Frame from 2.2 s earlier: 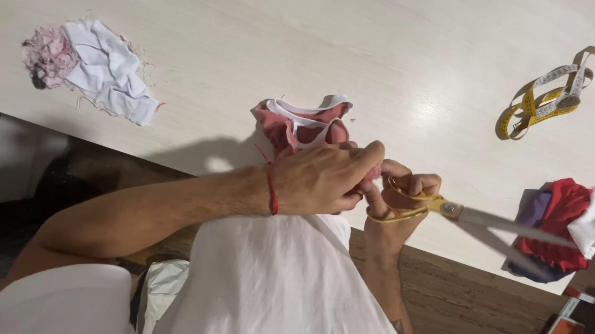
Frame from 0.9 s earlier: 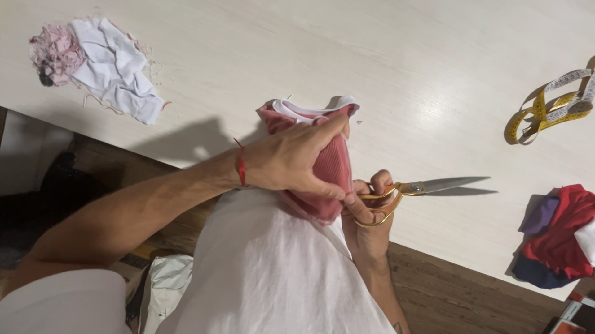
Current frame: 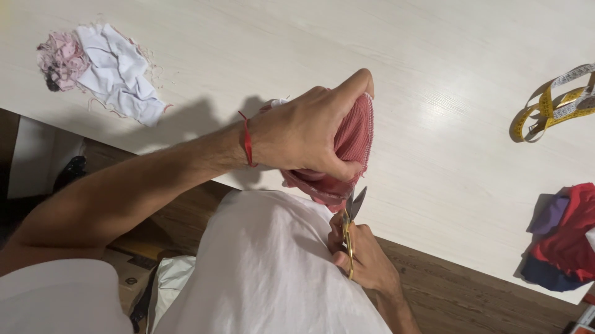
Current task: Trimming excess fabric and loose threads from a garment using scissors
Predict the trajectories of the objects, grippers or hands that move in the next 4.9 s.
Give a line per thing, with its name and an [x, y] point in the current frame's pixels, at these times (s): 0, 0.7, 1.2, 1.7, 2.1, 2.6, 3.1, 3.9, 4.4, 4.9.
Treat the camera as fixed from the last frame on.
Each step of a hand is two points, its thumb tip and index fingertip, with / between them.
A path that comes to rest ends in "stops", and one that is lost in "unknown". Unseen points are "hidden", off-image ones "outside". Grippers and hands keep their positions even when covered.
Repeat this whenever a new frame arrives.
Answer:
gold-handled scissors: [349, 219] [357, 199] [358, 198] [359, 198] [361, 199] [359, 201] [362, 198] [360, 193] [356, 190] [347, 181]
dusty-red garment with white trim: [338, 156] [343, 159] [344, 158] [345, 161] [343, 164] [342, 164] [338, 164] [331, 161] [327, 159] [319, 158]
left hand: [364, 176]/[356, 115] [362, 175]/[367, 119] [360, 181]/[366, 121] [355, 180]/[369, 128] [357, 185]/[372, 139] [351, 189]/[367, 139] [346, 186]/[367, 150] [340, 188]/[355, 152] [334, 192]/[348, 146] [325, 196]/[337, 141]
right hand: [337, 255]/[338, 248] [338, 236]/[343, 232] [337, 233]/[335, 224] [338, 233]/[349, 232] [344, 242]/[345, 231] [339, 234]/[352, 234] [339, 234]/[343, 227] [336, 232]/[336, 211] [336, 223]/[329, 216] [323, 217]/[318, 200]

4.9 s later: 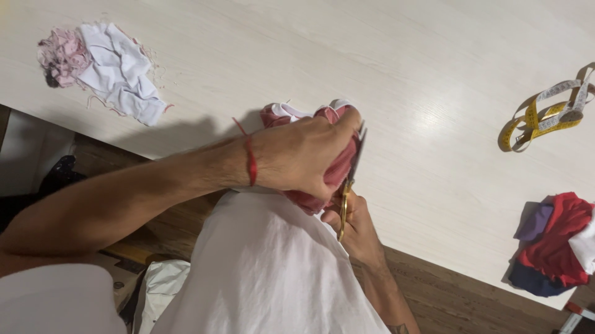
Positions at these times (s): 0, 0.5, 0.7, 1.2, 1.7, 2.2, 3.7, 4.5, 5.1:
gold-handled scissors: [349, 184] [279, 108] [263, 96] [335, 89] [410, 122] [519, 174] [465, 222] [394, 190] [392, 188]
dusty-red garment with white trim: [324, 160] [308, 164] [311, 166] [300, 157] [289, 153] [315, 164] [375, 160] [384, 161] [378, 155]
left hand: [329, 197]/[342, 144] [289, 129]/[261, 82] [265, 119]/[242, 93] [288, 139]/[273, 113] [294, 137]/[306, 143] [310, 205]/[330, 202] [394, 190]/[413, 109] [439, 164]/[454, 74] [427, 150]/[443, 61]
right hand: [326, 217]/[319, 202] [270, 145]/[287, 148] [256, 129]/[279, 138] [282, 134]/[313, 111] [336, 170]/[372, 142] [409, 208]/[449, 177] [407, 215]/[420, 204] [368, 223]/[373, 223] [368, 222]/[371, 225]

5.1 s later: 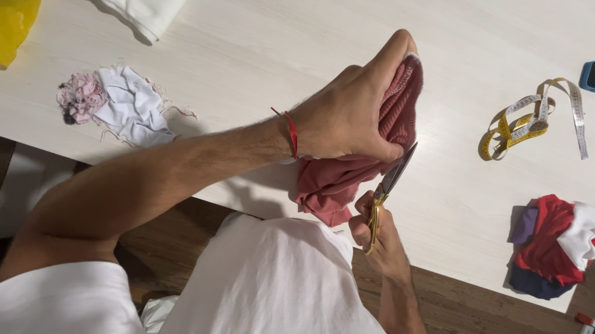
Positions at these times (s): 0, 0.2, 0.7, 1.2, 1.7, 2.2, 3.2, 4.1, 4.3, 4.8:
dusty-red garment with white trim: [363, 160] [364, 163] [359, 160] [358, 165] [358, 167] [355, 164] [354, 171] [357, 180] [357, 180] [345, 177]
left hand: [403, 153]/[404, 80] [405, 162]/[411, 86] [403, 155]/[396, 89] [391, 167]/[398, 97] [385, 174]/[397, 102] [392, 151]/[394, 98] [383, 174]/[396, 111] [385, 184]/[397, 126] [384, 183]/[395, 126] [401, 154]/[391, 130]

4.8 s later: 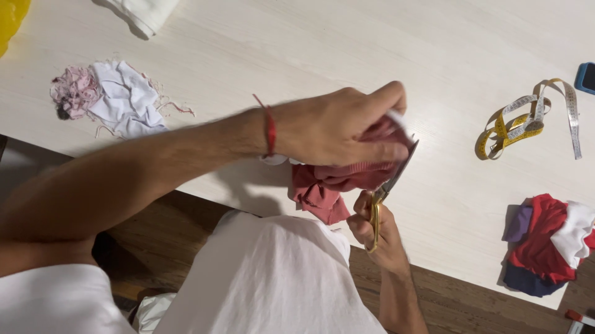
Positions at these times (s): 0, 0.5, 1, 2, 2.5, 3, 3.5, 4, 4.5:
gold-handled scissors: [380, 194] [369, 201] [366, 203] [369, 196] [374, 196] [372, 202] stops
dusty-red garment with white trim: [346, 174] [339, 170] [347, 168] [354, 172] [355, 183] stops
left hand: [402, 152]/[392, 128] [363, 120]/[360, 138] [382, 166]/[377, 118] [381, 176]/[386, 130] [382, 191]/[388, 146] [380, 184]/[392, 140] [378, 195]/[385, 141] [380, 194]/[389, 141] [381, 192]/[390, 140]
right hand: [361, 225]/[366, 225] [363, 236]/[356, 235] [357, 242]/[352, 232] [347, 226]/[350, 225] [351, 232]/[352, 223] [362, 245]/[358, 227] [349, 237]/[355, 227] [363, 249]/[354, 225] [358, 240]/[357, 231]

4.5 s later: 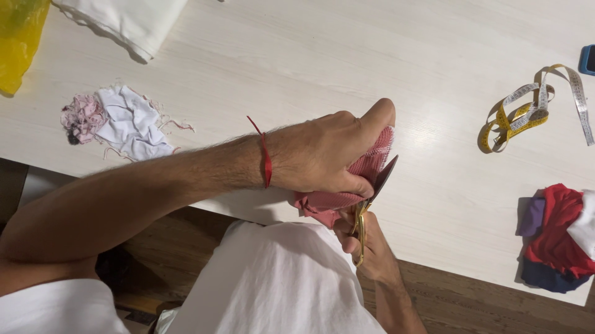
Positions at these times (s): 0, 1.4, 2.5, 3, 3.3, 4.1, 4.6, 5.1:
gold-handled scissors: [365, 204] [366, 196] [360, 189] [353, 176] [381, 163] [345, 156] [376, 139] [413, 172]
dusty-red garment with white trim: [342, 186] [337, 185] [334, 184] [321, 176] [306, 172] [291, 177] [302, 167] [304, 174]
left hand: [368, 194]/[371, 143] [359, 194]/[364, 156] [355, 187]/[358, 148] [335, 185]/[339, 144] [284, 213]/[291, 187] [249, 229]/[267, 199] [292, 177]/[285, 163] [298, 204]/[309, 201]
right hand: [349, 243]/[353, 234] [340, 228]/[348, 235] [336, 215]/[339, 226] [338, 196]/[333, 200] [366, 169]/[359, 173] [339, 162]/[345, 155] [331, 151]/[348, 142] [355, 217]/[381, 187]

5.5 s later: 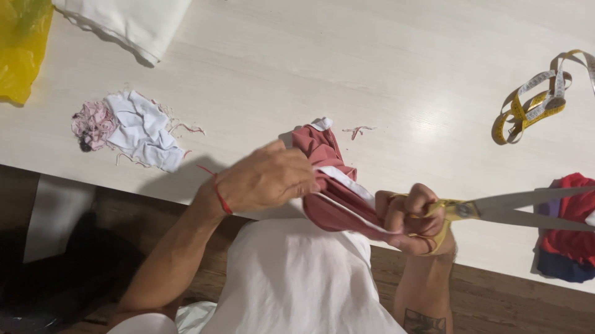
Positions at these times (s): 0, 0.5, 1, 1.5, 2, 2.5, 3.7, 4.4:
gold-handled scissors: [464, 211] [487, 219] [444, 202] [412, 194] [363, 218] [365, 217] [368, 212] [370, 211]
dusty-red garment with white trim: [333, 186] [342, 195] [337, 191] [333, 186] [343, 188] [348, 188] [348, 183] [348, 188]
left hand: [320, 193]/[304, 192] [368, 216]/[385, 197] [342, 201]/[336, 186] [352, 211]/[347, 151] [366, 198]/[367, 140] [377, 193]/[374, 135] [374, 191]/[375, 134] [371, 196]/[376, 143]
right hand: [389, 242]/[420, 220] [405, 256]/[432, 231] [375, 221]/[405, 210] [362, 195]/[375, 195] [338, 243]/[343, 238] [359, 252]/[353, 257] [352, 247]/[361, 246] [357, 248]/[354, 240]

